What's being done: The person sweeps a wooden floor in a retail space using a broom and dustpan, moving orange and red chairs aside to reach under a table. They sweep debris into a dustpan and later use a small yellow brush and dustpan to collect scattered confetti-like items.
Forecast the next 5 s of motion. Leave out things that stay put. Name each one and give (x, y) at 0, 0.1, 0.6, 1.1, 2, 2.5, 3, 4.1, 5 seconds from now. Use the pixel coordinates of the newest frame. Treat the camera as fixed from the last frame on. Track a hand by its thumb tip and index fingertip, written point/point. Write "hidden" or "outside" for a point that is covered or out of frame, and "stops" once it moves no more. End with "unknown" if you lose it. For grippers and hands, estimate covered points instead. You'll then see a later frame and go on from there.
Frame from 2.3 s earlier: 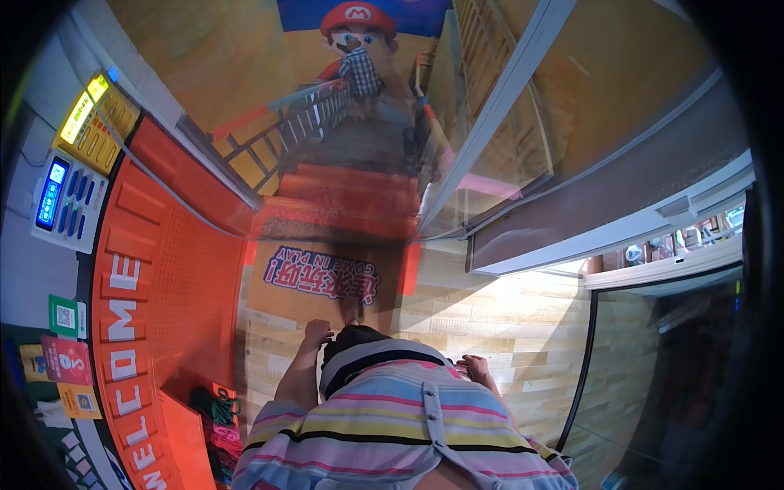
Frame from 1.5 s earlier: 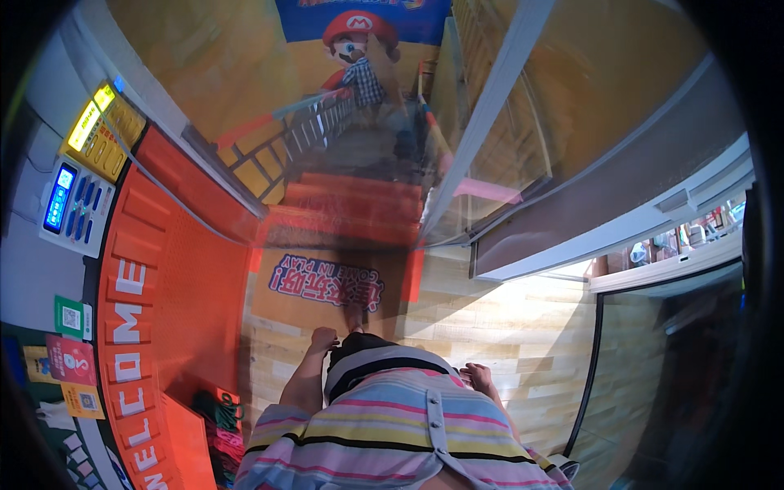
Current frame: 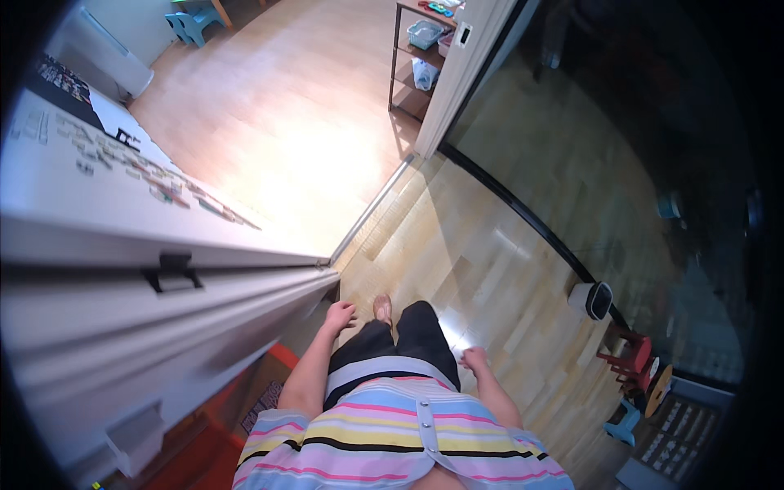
left hand: (353, 308)/(354, 307) (363, 262)/(365, 261) (337, 241)/(343, 246) (310, 176)/(314, 184) (279, 66)/(280, 67) (310, 8)/(310, 12) outside outside outside
right hand: (464, 352)/(461, 355) (478, 338)/(475, 342) (463, 158)/(462, 161) (427, 145)/(431, 148) (367, 39)/(368, 43) (389, 29)/(390, 31) outside/(413, 0) outside outside

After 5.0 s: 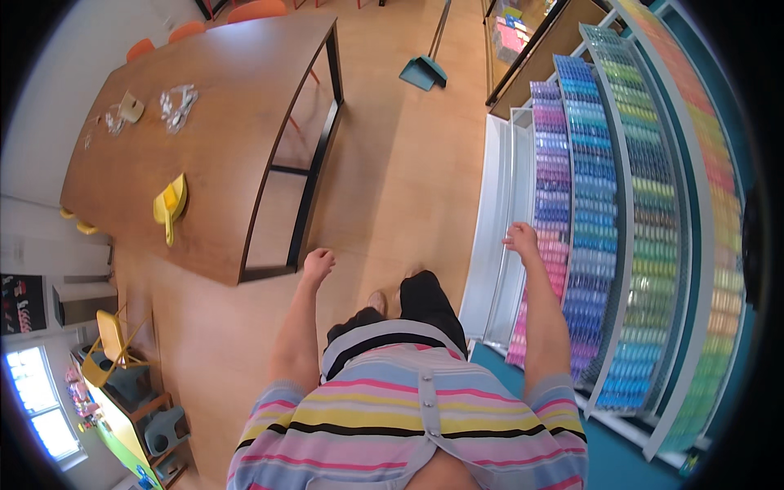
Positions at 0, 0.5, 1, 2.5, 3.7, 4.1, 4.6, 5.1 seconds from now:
blue long-handled broom: (430, 70) (430, 70) (430, 70) (387, 137) (322, 370) (295, 387) (342, 387) (224, 341)
blue long-handled dustpan: (419, 76) (419, 76) (419, 76) (381, 128) (375, 316) (383, 356) (384, 386) (325, 407)
left hand: (330, 256)/(333, 259) (333, 222)/(334, 227) (365, 109)/(368, 112) (447, 74)/(439, 87) (399, 287)/(399, 291) (414, 362)/(414, 356) (404, 409)/(407, 403) (339, 458)/(341, 452)
right hand: (509, 228)/(509, 227) (488, 61)/(488, 56) (452, 4)/(447, 2) (427, 61)/(424, 64) (399, 280)/(397, 285) (303, 289)/(300, 287) (296, 347)/(295, 351) (222, 314)/(220, 314)

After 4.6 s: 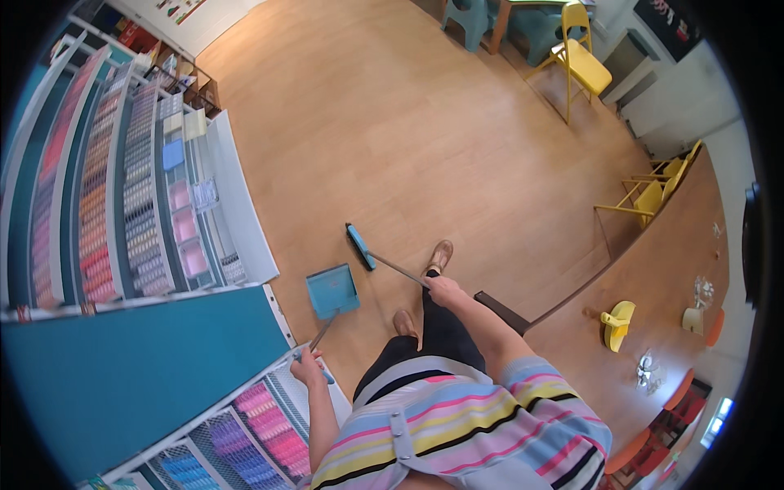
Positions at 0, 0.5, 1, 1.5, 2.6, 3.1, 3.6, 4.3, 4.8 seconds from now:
blue long-handled broom: (361, 247) (509, 161) (521, 112) (552, 106) (605, 115) (563, 156) (615, 189) (605, 267) (566, 206)
blue long-handled dustpan: (332, 293) (391, 189) (439, 108) (502, 90) (557, 102) (550, 101) (555, 122) (551, 143) (556, 122)
left hand: (306, 348)/(309, 353) (306, 244)/(309, 250) (357, 140)/(358, 145) (425, 88)/(422, 93) (507, 94)/(502, 93) (508, 92)/(504, 92) (496, 83)/(493, 82) (502, 72)/(499, 72) (508, 84)/(503, 84)
right hand: (432, 294)/(430, 285) (518, 255)/(519, 247) (507, 218)/(513, 212) (521, 168)/(526, 169) (574, 147)/(576, 151) (481, 179)/(487, 188) (546, 220)/(552, 226) (542, 267)/(541, 276) (497, 164)/(494, 175)

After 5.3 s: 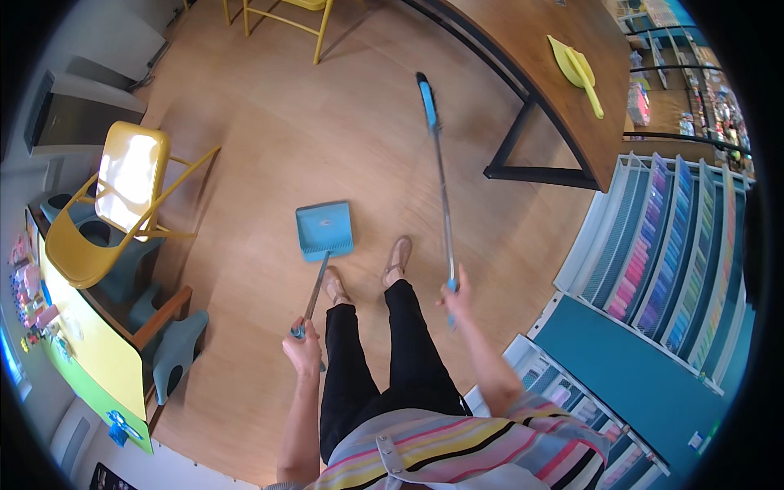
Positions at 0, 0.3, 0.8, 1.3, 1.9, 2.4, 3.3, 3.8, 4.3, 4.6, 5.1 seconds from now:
blue long-handled broom: (429, 105) (445, 76) (402, 159) (385, 137) (459, 152) (357, 176) (394, 157) (337, 189) (309, 187) (406, 167) (253, 276)
blue long-handled dustpan: (325, 232) (334, 240) (360, 226) (370, 223) (372, 206) (369, 212) (325, 230) (278, 256) (267, 265) (262, 283) (252, 302)
left hand: (309, 322)/(303, 320) (315, 347)/(306, 342) (335, 325)/(323, 319) (339, 305)/(330, 298) (328, 254)/(321, 250) (327, 253)/(321, 250) (292, 296)/(287, 290) (245, 315)/(243, 308) (241, 338)/(238, 331) (239, 357)/(235, 350) (248, 365)/(245, 358)
right hand: (447, 279)/(462, 260) (453, 158)/(458, 150) (498, 256)/(491, 237) (492, 247)/(482, 228) (478, 280)/(483, 265) (457, 327)/(452, 307) (455, 305)/(456, 287) (380, 315)/(382, 299) (422, 327)/(421, 308) (424, 260)/(430, 249) (384, 361)/(377, 344)

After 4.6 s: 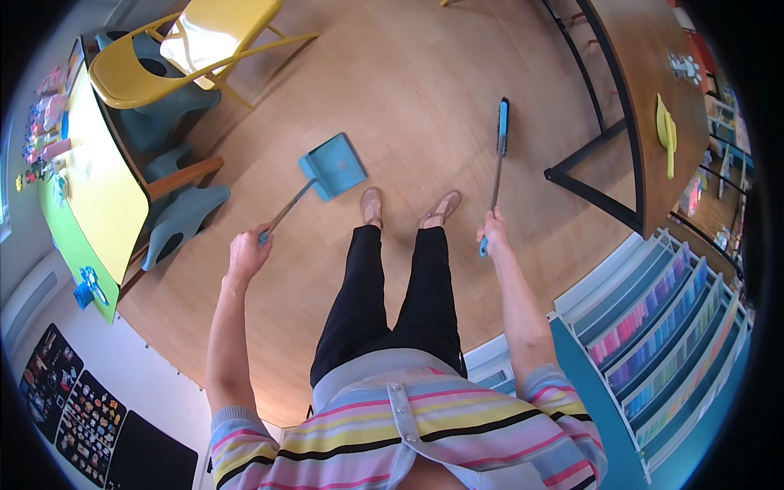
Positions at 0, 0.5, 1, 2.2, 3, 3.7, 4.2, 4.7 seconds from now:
blue long-handled broom: (503, 127) (322, 159) (381, 67) (353, 193) (474, 229) (373, 276) (338, 311) (316, 262)
blue long-handled dustpan: (332, 168) (311, 184) (300, 208) (320, 305) (385, 322) (373, 336) (359, 349) (353, 357)
left hand: (271, 236)/(269, 227) (275, 248)/(274, 241) (283, 284)/(281, 277) (327, 374)/(324, 370) (374, 366)/(370, 363) (386, 373)/(382, 369) (386, 378)/(385, 376) (382, 378)/(382, 377)
right hand: (486, 213)/(491, 208) (421, 291)/(418, 273) (432, 161)/(433, 151) (490, 212)/(467, 197) (513, 312)/(510, 306) (479, 327)/(473, 313) (434, 319)/(421, 311) (415, 290)/(410, 284)

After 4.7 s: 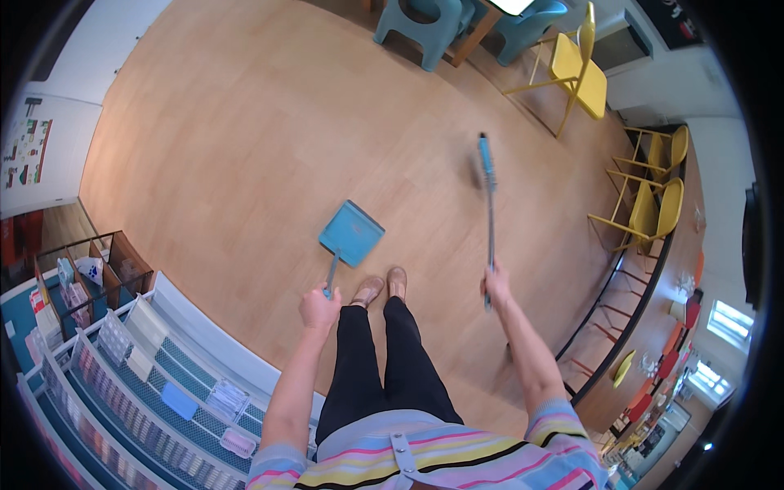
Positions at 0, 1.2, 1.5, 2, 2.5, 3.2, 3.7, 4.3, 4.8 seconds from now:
blue long-handled broom: (486, 163) (309, 289) (346, 229) (282, 245) (240, 377) (298, 326) (382, 315) (340, 435) (371, 438)
blue long-handled dustpan: (352, 234) (310, 305) (296, 327) (283, 383) (302, 417) (339, 435) (359, 444) (391, 454) (397, 461)
left hand: (333, 288)/(325, 288) (300, 347)/(299, 349) (299, 376)/(299, 377) (320, 438)/(320, 436) (348, 459)/(351, 458) (387, 473)/(395, 471) (414, 476)/(420, 473) (431, 469)/(434, 466) (429, 468)/(432, 465)
right hand: (487, 267)/(486, 260) (449, 332)/(438, 315) (451, 334)/(449, 317) (340, 283)/(338, 285) (295, 360)/(286, 353) (420, 358)/(413, 344) (404, 329)/(405, 330) (410, 429)/(400, 421) (470, 436)/(460, 425)

